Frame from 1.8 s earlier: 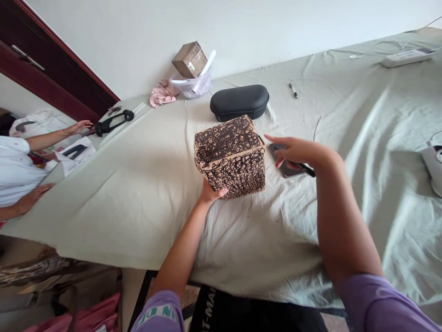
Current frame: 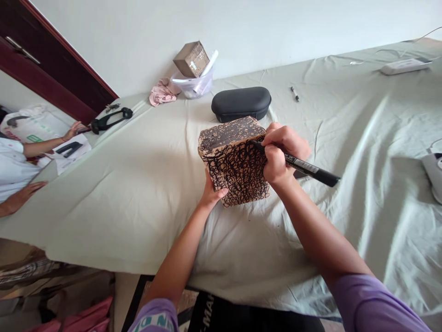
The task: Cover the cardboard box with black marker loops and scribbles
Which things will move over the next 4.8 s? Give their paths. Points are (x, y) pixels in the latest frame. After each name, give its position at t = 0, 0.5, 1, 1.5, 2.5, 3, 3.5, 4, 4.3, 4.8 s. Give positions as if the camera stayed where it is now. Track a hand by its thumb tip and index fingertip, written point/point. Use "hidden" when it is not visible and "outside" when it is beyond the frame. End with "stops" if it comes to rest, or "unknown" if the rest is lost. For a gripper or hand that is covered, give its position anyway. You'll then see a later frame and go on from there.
black marker: (297, 163) (311, 133) (290, 167) (266, 166) (271, 148) (273, 151) (271, 153) (269, 160) (271, 156) (267, 153)
left hand: (228, 190)/(216, 161) (226, 189)/(216, 161) (217, 184)/(214, 165) (216, 184)/(214, 165) (225, 189)/(215, 161) stops
right hand: (255, 145)/(258, 150) (293, 112)/(288, 116) (286, 162)/(282, 154) (258, 169)/(263, 165) (265, 145)/(265, 144) (269, 151)/(269, 146) (259, 152)/(266, 147) (263, 148)/(263, 143) (263, 150)/(268, 146) (266, 147)/(268, 147)

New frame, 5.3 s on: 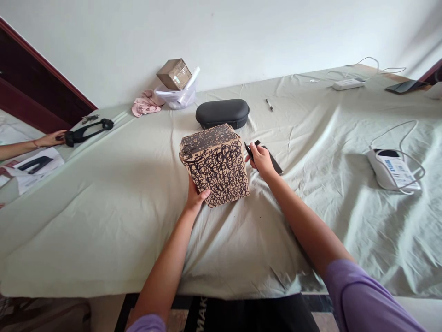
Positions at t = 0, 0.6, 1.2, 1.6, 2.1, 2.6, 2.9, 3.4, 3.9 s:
scribbled cardboard box: (215, 165) (217, 165) (223, 165) (225, 163) (225, 163) (225, 163) (225, 163) (231, 165) (222, 159)
black marker: (250, 154) (249, 158) (267, 121) (234, 173) (196, 202) (198, 197) (203, 198) (262, 142) hidden
black marker cap: hidden (253, 142) (290, 109) (246, 147) (186, 198) (172, 199) (185, 196) (254, 124) hidden
left hand: (209, 191)/(199, 167) (210, 191)/(199, 167) (217, 197)/(205, 169) (194, 196)/(164, 167) (186, 202)/(184, 192) (169, 201)/(166, 186) (187, 202)/(183, 178) (221, 198)/(205, 160) (211, 186)/(205, 162)
right hand: (249, 140)/(248, 148) (246, 141)/(246, 144) (281, 109)/(266, 106) (230, 157)/(222, 159) (194, 201)/(196, 195) (195, 202)/(190, 199) (195, 204)/(191, 200) (252, 132)/(252, 137) (252, 157)/(251, 154)

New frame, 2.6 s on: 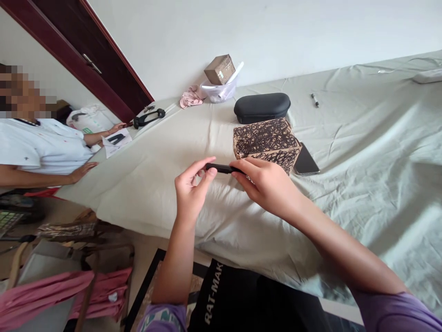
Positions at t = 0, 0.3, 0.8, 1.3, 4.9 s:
scribbled cardboard box: (266, 144) (266, 144) (265, 155) (256, 149) (255, 153)
black marker: (237, 171) (241, 172) (303, 134) hidden hidden
black marker cap: (217, 168) (227, 167) (297, 116) hidden hidden
left hand: (216, 168)/(213, 158) (229, 172)/(228, 152) (251, 183)/(239, 148) (243, 171)/(239, 151) (228, 160)/(247, 166)
right hand: (235, 173)/(230, 172) (234, 175)/(231, 173) (294, 123)/(292, 128) (287, 152)/(285, 150) (269, 135)/(262, 147)

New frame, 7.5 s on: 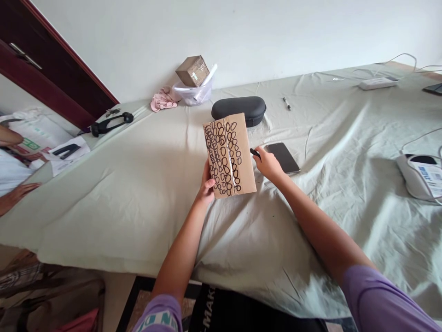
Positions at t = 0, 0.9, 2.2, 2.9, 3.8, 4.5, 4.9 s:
black marker: (259, 156) (296, 136) (285, 154) (273, 169) (281, 183) (273, 175) (268, 170)
black marker cap: (253, 151) (264, 167) (264, 167) (264, 167) (264, 179) (263, 169) (262, 161)
right hand: (255, 157)/(253, 154) (267, 131)/(263, 137) (283, 158)/(280, 146) (272, 173)/(269, 160) (284, 186)/(274, 181) unknown

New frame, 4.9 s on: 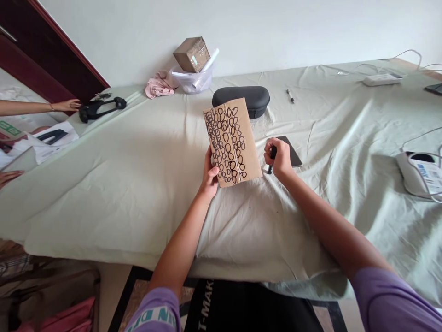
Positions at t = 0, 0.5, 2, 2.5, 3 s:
black marker: (271, 163) (264, 165) (264, 158) stops
black smartphone: (290, 152) (290, 152) (243, 173) (244, 171) (263, 148)
right hand: (274, 134)/(273, 150) (260, 139)/(261, 154) (253, 152)/(223, 161) (258, 150)/(226, 162) (273, 130)/(252, 135)

